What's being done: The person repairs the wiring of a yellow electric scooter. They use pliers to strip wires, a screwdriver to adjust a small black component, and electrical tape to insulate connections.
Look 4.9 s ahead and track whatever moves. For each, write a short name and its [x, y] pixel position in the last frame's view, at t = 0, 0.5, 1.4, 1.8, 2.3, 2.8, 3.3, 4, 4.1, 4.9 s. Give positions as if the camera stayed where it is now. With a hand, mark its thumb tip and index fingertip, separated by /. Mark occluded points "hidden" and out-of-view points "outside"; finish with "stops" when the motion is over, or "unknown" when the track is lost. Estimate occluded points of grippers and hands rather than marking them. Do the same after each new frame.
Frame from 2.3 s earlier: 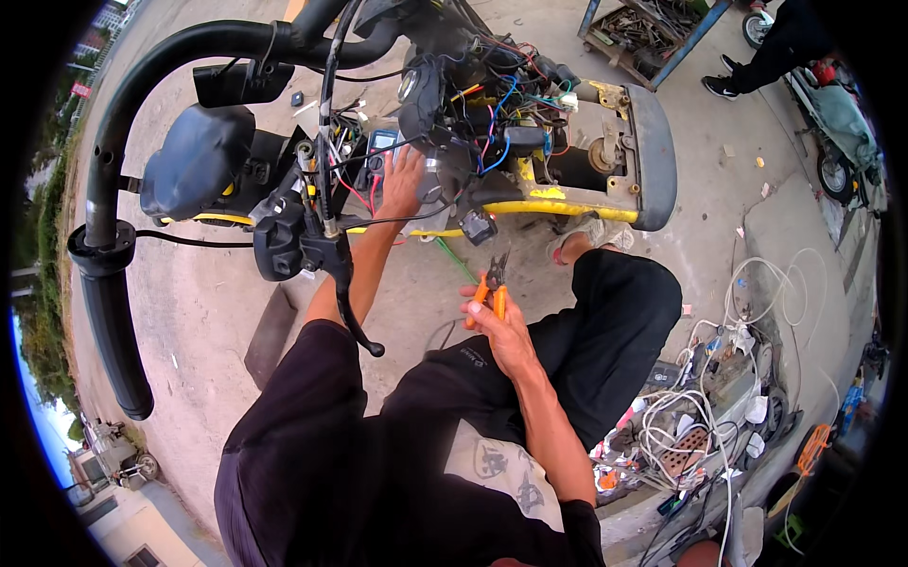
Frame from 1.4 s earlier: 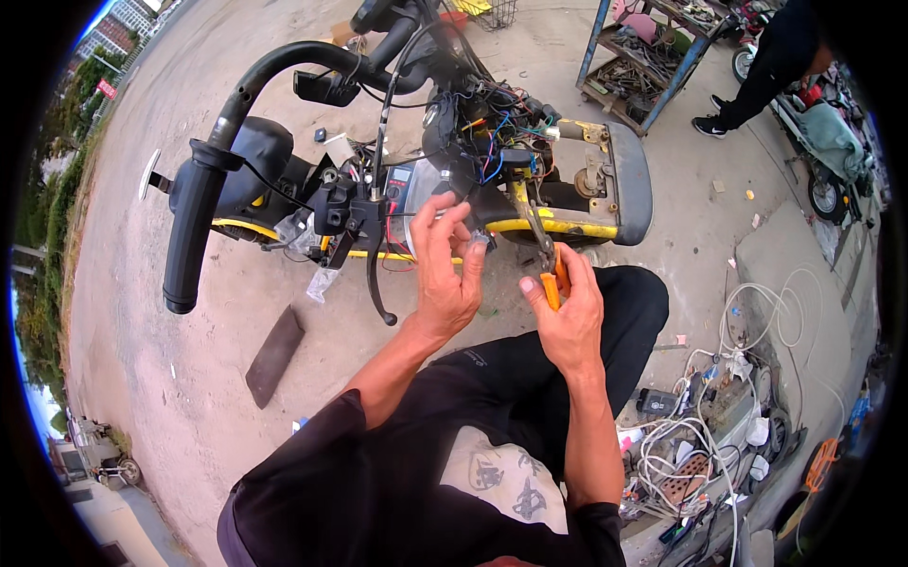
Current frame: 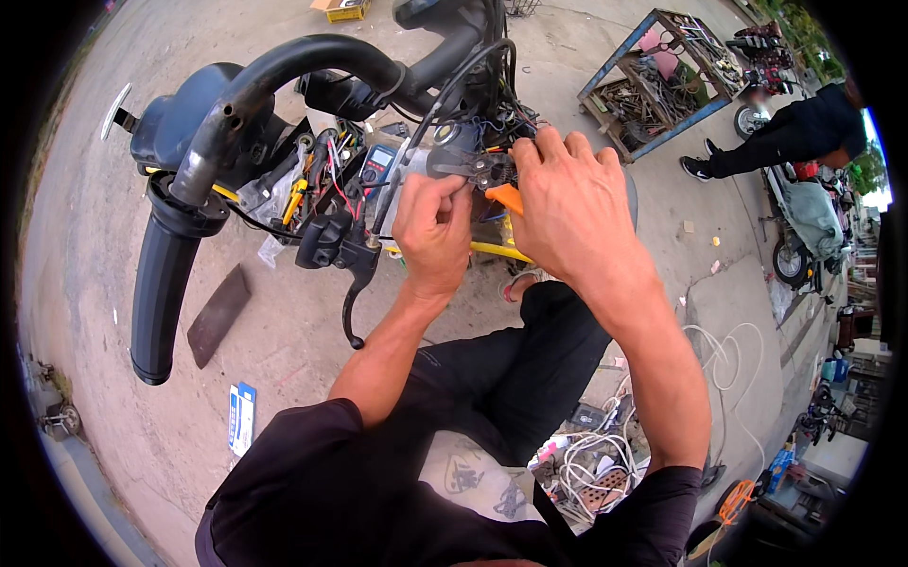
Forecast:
orange-handled pliers: [497, 186] [505, 179] [556, 294] [536, 306] [429, 337] [405, 326] [313, 271] [296, 200] stops
thin black wire: [386, 183] [382, 185] [375, 181] [404, 242] stops
left hand: [463, 187]/[460, 181] [466, 185]/[461, 177] [425, 175]/[437, 180] [458, 208]/[438, 185] [439, 318]/[442, 312] [408, 308]/[413, 300] [330, 235]/[323, 232] [326, 186]/[314, 179] [324, 184]/[310, 177] [305, 138]/[289, 131]
right hand: [534, 197]/[536, 172] [538, 197]/[540, 170] [532, 301]/[525, 284] [511, 318]/[506, 300] [422, 342]/[435, 327] [400, 328]/[414, 317] [436, 343]/[463, 304] [582, 342]/[603, 330] [582, 341]/[604, 330] [564, 417]/[580, 407]

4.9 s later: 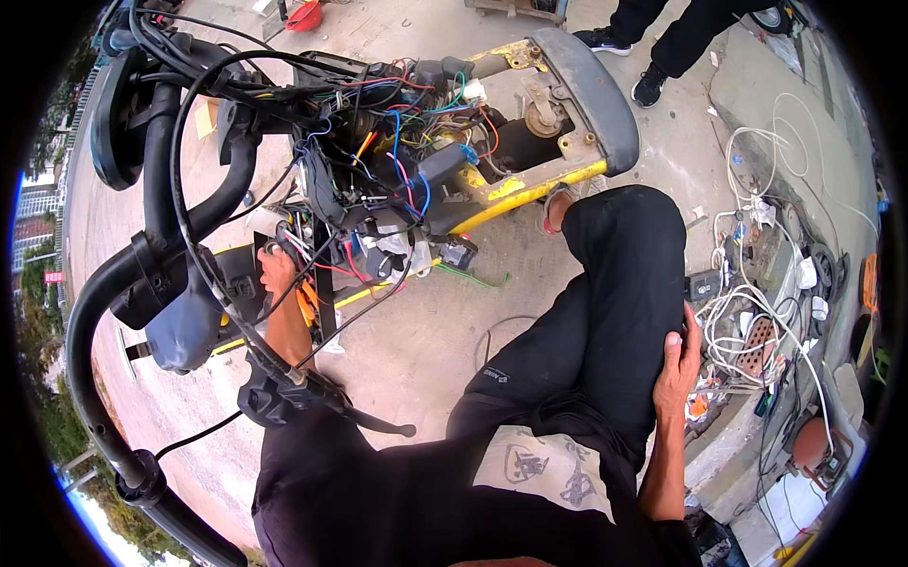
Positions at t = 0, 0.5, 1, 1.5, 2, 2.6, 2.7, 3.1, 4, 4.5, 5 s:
roll of black electrical tape: [261, 255] [257, 255] [356, 343] [540, 337] [553, 338] [543, 345] [546, 345] [547, 343] [564, 347] [550, 345] [532, 345]
left hand: [272, 244]/[257, 249] [257, 256]/[252, 255] [366, 353]/[351, 345] [531, 350]/[525, 334] [533, 348]/[517, 314] [514, 339]/[505, 320] [520, 347]/[513, 331] [512, 340]/[510, 334] [509, 352]/[505, 322] [530, 354]/[524, 347] [523, 356]/[514, 348]
right hand: [674, 332]/[685, 305] [662, 313]/[674, 286] [563, 330]/[568, 300] [535, 351]/[534, 310] [537, 347]/[542, 323] [534, 355]/[540, 336] [534, 354]/[541, 334] [540, 349]/[542, 333] [567, 311]/[541, 299] [559, 318]/[538, 299] [535, 343]/[539, 334]

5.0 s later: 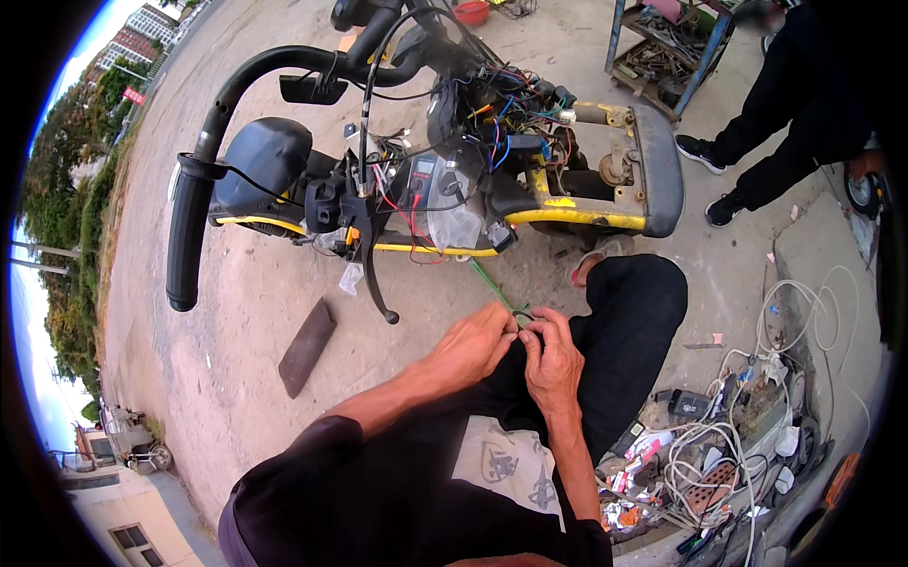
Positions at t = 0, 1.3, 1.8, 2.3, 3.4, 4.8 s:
roll of black electrical tape: [524, 320] [523, 315] [513, 335] [512, 235] hidden hidden
thin black wire: [428, 208] [428, 208] [428, 208] hidden [459, 204] [385, 156]
left hand: [510, 338]/[506, 327] [505, 335]/[511, 325] [503, 363]/[513, 353] [450, 221]/[449, 209] [466, 155]/[447, 140] [470, 157]/[465, 152]
right hand: [525, 334]/[532, 328] [518, 334]/[528, 323] [520, 337]/[505, 343] [505, 202]/[508, 203] [486, 170]/[489, 164] [488, 161]/[486, 160]

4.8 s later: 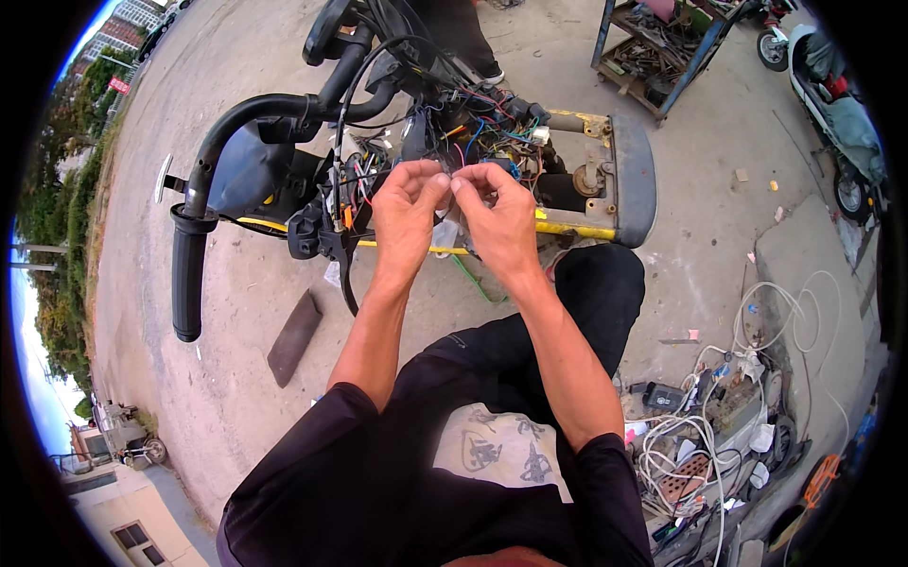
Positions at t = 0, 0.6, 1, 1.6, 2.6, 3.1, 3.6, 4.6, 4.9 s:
thin black wire: [363, 177] [368, 176] [377, 175] [382, 177] stops
left hand: [444, 177]/[440, 170] [439, 183]/[429, 179] [448, 174]/[454, 178] [445, 173]/[451, 172] [449, 175]/[455, 171] [464, 183]/[452, 171] [439, 173]/[452, 179] [454, 177]/[463, 189] [460, 184]/[462, 180]
right hand: [460, 183]/[459, 181] [460, 183]/[461, 181] [458, 187]/[461, 183] [477, 184]/[471, 182] [476, 175]/[469, 182] [459, 185]/[461, 176] [461, 177]/[453, 163] [464, 168]/[458, 163] [467, 159]/[461, 157]

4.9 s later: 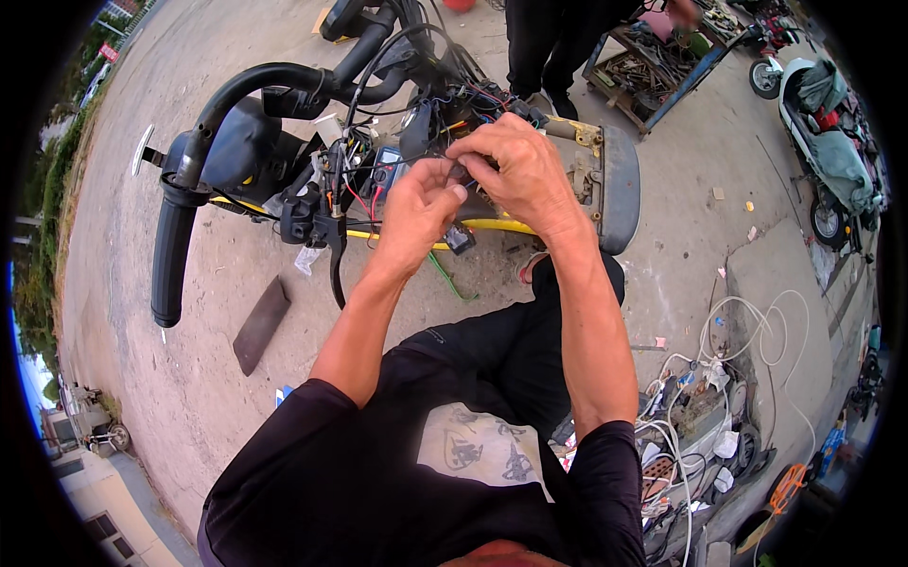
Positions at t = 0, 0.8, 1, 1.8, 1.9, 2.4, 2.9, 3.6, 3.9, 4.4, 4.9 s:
roll of black electrical tape: hidden hidden hidden hidden hidden [560, 262] [544, 276] [526, 276] [514, 267] [517, 267] [526, 264]
left hand: [456, 178]/[457, 175] [441, 159]/[441, 160] [445, 160]/[449, 163] [456, 165]/[450, 165] [454, 163]/[449, 166] [446, 151]/[453, 161] [425, 135]/[429, 146] [430, 138]/[426, 142] [433, 145]/[422, 146] [485, 182]/[503, 157] [482, 170]/[493, 154]
right hand: [468, 155]/[462, 152] [464, 155]/[460, 154] [464, 155]/[460, 153] [498, 161]/[495, 147] [511, 168]/[508, 156] [570, 233]/[558, 224] [574, 244]/[534, 240] [527, 251]/[512, 247] [516, 248]/[503, 245] [509, 251]/[496, 251] [516, 248]/[503, 246]

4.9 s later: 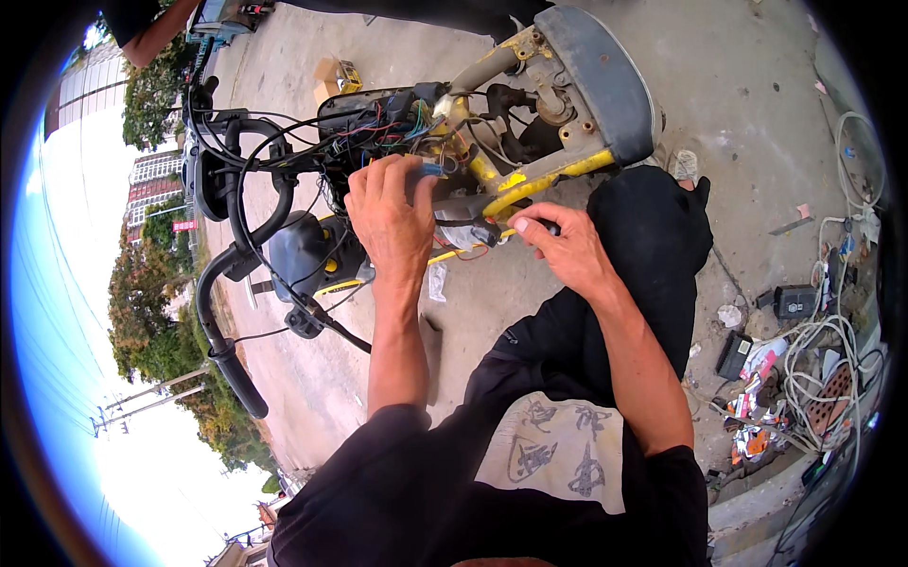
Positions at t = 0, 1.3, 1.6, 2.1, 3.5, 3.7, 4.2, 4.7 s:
roll of black electrical tape: [546, 230] [721, 328] [717, 321] [716, 309] [715, 310] [714, 305] [703, 290] [683, 309]
left hand: [427, 179]/[417, 162] [759, 399]/[762, 380] [755, 400]/[755, 382] [756, 395]/[760, 378] [755, 394]/[761, 375] [756, 391]/[761, 371] [753, 375]/[756, 356] [714, 381]/[733, 369]
right hand: [519, 223]/[514, 224] [746, 312]/[736, 312] [742, 304]/[732, 294] [741, 286]/[730, 275] [740, 287]/[730, 276] [740, 284]/[730, 272] [728, 268]/[714, 257] [724, 290]/[691, 265]

